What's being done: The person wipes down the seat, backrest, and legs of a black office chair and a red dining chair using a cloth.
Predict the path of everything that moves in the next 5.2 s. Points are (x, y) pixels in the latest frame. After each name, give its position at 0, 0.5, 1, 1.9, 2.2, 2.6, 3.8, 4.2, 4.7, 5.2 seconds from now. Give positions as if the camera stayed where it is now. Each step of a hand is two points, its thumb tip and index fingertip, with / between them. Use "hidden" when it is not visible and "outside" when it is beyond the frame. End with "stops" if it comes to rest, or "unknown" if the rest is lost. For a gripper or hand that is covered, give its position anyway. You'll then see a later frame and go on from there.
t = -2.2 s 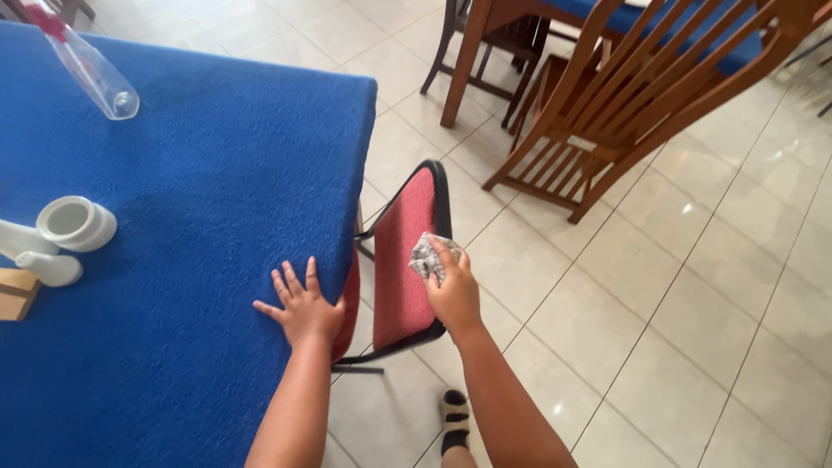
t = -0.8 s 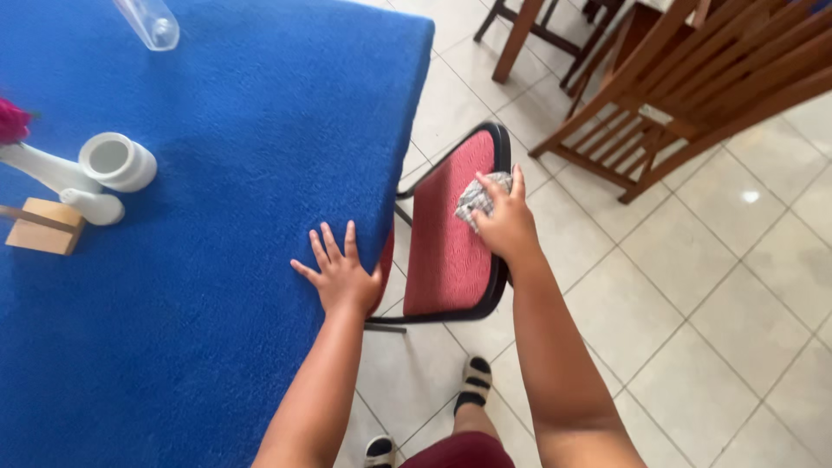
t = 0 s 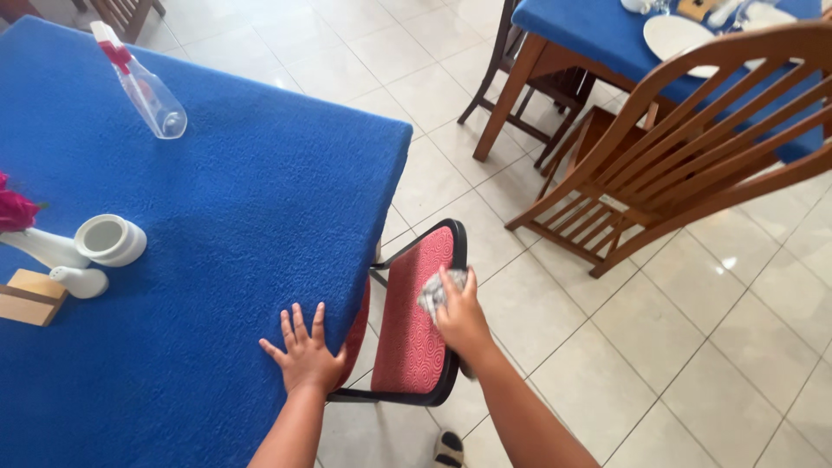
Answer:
grey patterned cloth: (439, 291) (445, 227) (444, 248) (451, 308) (440, 349) (465, 349) (445, 269) (469, 231) (444, 245) (441, 234)
left hand: (345, 341)/(318, 303) (345, 339)/(322, 298) (343, 343)/(321, 302) (348, 326)/(327, 287) (365, 347)/(359, 316) (350, 375)/(348, 331) (466, 332)/(446, 284) (476, 281)/(456, 232) (477, 305)/(452, 248) (466, 296)/(446, 255)
right hand: (443, 304)/(444, 267) (446, 219)/(441, 215) (451, 240)/(439, 244) (451, 323)/(452, 287) (441, 380)/(442, 340) (474, 373)/(481, 348) (455, 276)/(450, 250) (470, 251)/(469, 229) (453, 242)/(445, 222) (449, 231)/(451, 213)

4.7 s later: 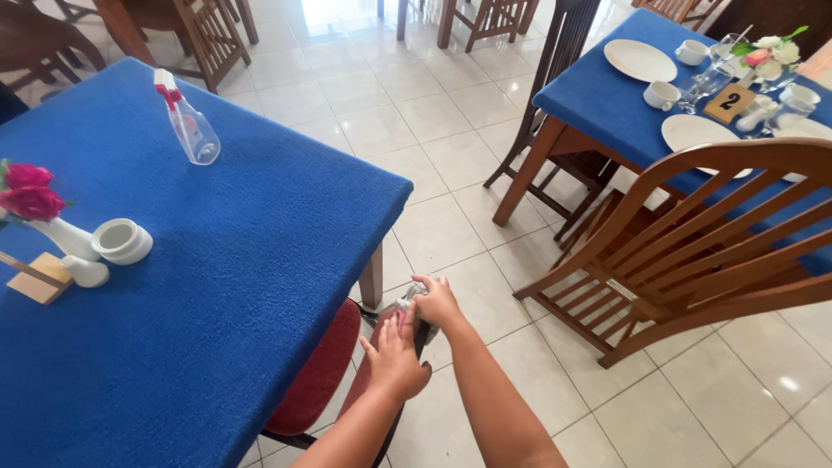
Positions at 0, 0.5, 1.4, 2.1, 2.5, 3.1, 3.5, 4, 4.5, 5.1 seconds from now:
grey patterned cloth: (411, 300) (414, 289) (410, 320) (409, 321) (424, 289) (423, 271) (434, 266) (406, 337) (417, 301) (385, 361)
left hand: (428, 368)/(407, 304) (418, 357)/(404, 311) (422, 374)/(404, 335) (417, 381)/(400, 341) (423, 387)/(408, 335) (417, 383)/(406, 340) (420, 388)/(407, 344) (427, 383)/(406, 352) (418, 389)/(398, 339) (375, 362)/(381, 349)
right hand: (419, 297)/(414, 276) (422, 286)/(427, 268) (410, 327)/(419, 297) (412, 332)/(420, 296) (429, 287)/(434, 263) (425, 268)/(427, 272) (444, 261)/(437, 262) (408, 347)/(410, 327) (418, 305)/(420, 288) (385, 372)/(398, 335)

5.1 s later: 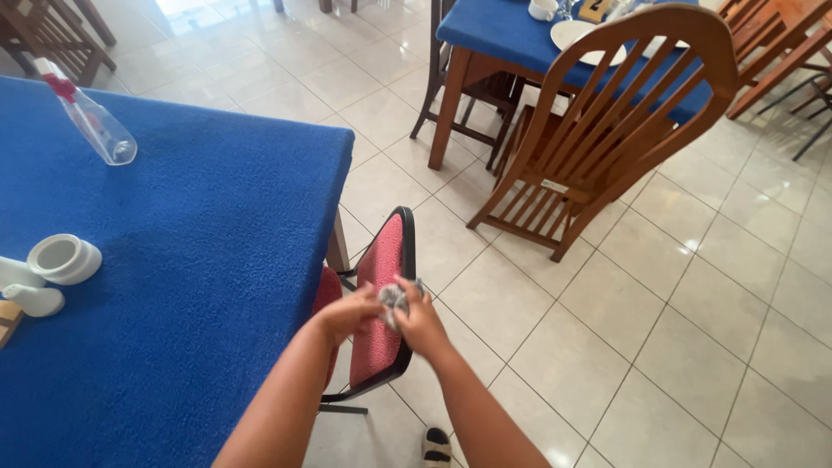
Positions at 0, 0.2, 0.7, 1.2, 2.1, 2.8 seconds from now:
grey patterned cloth: (394, 302) (394, 333) (437, 395) (428, 257) (438, 374) (334, 463)
left hand: (383, 307)/(383, 297) (401, 265)/(386, 254) (439, 276)/(420, 243) (423, 275)/(406, 258) (422, 325)/(405, 288) (314, 467)/(318, 442)
right hand: (397, 310)/(399, 276) (397, 344)/(401, 312) (440, 385)/(440, 368) (425, 262)/(426, 238) (443, 355)/(442, 331) (371, 445)/(358, 418)

